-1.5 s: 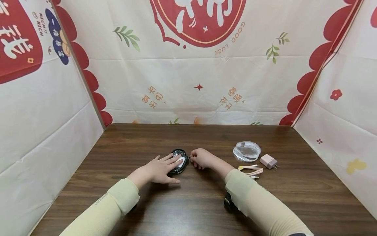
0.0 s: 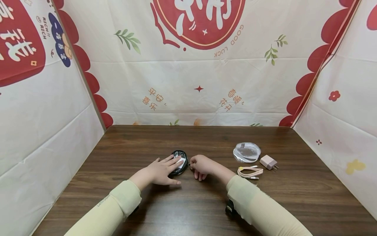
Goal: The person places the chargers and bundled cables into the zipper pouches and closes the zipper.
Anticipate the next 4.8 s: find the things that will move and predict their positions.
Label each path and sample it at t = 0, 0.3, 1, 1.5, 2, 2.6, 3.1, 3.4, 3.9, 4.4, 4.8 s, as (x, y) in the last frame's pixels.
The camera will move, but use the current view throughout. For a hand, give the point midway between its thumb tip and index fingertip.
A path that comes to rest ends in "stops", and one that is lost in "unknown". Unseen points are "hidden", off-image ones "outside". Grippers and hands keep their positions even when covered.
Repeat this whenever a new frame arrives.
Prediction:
right hand: (197, 168) (197, 167) (195, 161) (194, 159) (195, 160) (196, 162) (196, 163) (197, 164) (196, 164) (196, 165) (196, 169)

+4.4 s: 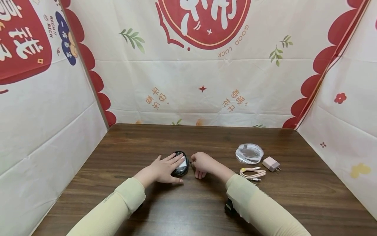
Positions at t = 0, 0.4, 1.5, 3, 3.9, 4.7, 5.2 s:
right hand: (198, 165) (198, 169) (200, 164) (202, 161) (203, 167) (204, 167) (204, 158)

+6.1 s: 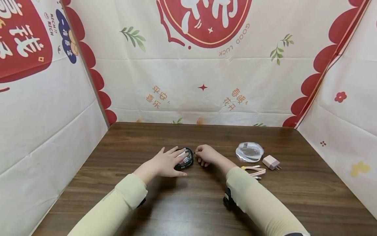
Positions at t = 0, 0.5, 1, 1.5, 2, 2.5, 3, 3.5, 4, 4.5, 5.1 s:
right hand: (202, 156) (203, 157) (203, 159) (204, 161) (203, 163) (202, 164) (203, 161) (202, 156) (202, 157) (203, 159) (204, 161)

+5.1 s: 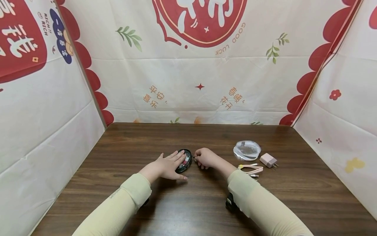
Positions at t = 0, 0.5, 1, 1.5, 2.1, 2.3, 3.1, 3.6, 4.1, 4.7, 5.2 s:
right hand: (202, 161) (202, 162) (201, 163) (199, 162) (194, 169) (194, 169) (194, 166) (192, 165) (193, 163) (199, 170) (198, 167)

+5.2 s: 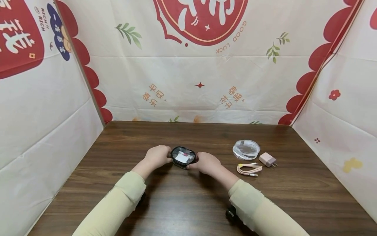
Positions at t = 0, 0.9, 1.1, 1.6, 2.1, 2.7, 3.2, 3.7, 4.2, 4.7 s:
black-rimmed clear zipper pouch: (183, 157) (176, 150) (175, 148) stops
left hand: (177, 158) (173, 155) (171, 153) (171, 151) (170, 150) (184, 153) (199, 154) (216, 154) (231, 156) (238, 155)
right hand: (197, 166) (191, 152) (189, 150) (188, 148) (193, 148) (199, 154) (219, 156) (244, 156) (254, 156) (256, 148)

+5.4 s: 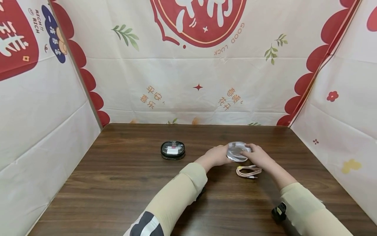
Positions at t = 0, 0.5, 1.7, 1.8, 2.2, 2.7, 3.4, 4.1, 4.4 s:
white-rimmed clear zipper pouch: (238, 151) (231, 155) (216, 165) (216, 166) (215, 168) (215, 168) (214, 165) stops
left hand: (238, 153) (230, 154) (217, 166) (216, 166) (217, 169) (218, 168) (217, 161) (207, 163) (210, 167)
right hand: (249, 149) (244, 151) (231, 159) (230, 160) (230, 162) (232, 172) (226, 174) (220, 170) (219, 169)

